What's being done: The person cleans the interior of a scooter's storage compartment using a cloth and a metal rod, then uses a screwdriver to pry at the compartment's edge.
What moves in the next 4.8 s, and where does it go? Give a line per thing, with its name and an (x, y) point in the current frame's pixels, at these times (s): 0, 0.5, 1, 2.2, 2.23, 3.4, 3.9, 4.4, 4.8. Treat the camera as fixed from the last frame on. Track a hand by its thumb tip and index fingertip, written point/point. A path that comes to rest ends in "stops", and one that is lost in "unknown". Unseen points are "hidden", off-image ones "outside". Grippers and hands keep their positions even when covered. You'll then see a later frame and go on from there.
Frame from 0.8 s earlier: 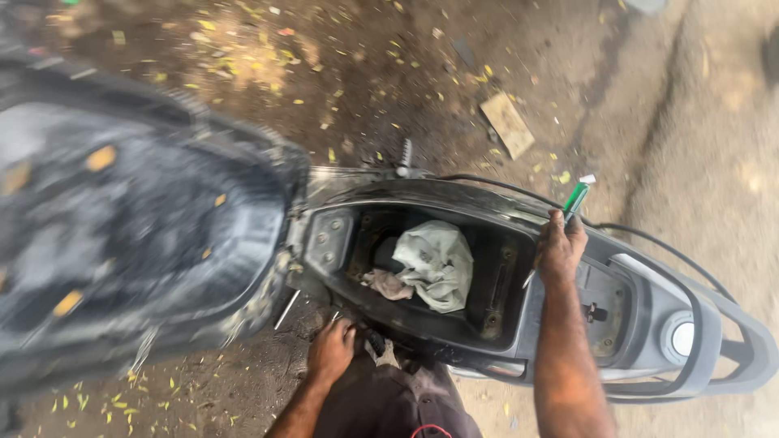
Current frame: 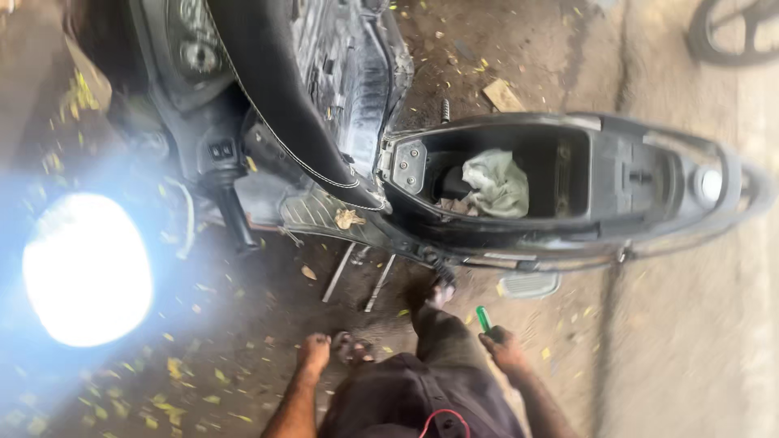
screwdriver with green handle and yellow shaft: (487, 324) (442, 312) (439, 332) (366, 231) (366, 230) (368, 235) (366, 237) (394, 238) (393, 237)
black curved scooter cover panel: (387, 229) (387, 229) (387, 229) (381, 190) (381, 190) (376, 196) (374, 193) (376, 204) (370, 203)
left hand: (338, 324)/(334, 330) (324, 308)/(319, 308) (340, 242)/(336, 236) (370, 145)/(369, 143) (370, 145)/(369, 143) (362, 151)/(361, 150) (358, 147)/(360, 147) (368, 147)/(370, 147) (366, 147)/(366, 148)
right hand: (477, 331)/(481, 335) (432, 303)/(426, 310) (457, 373)/(441, 340) (363, 239)/(368, 239) (363, 239)/(368, 239) (366, 242)/(372, 235) (366, 246)/(368, 240) (390, 253)/(397, 246) (391, 249)/(396, 240)

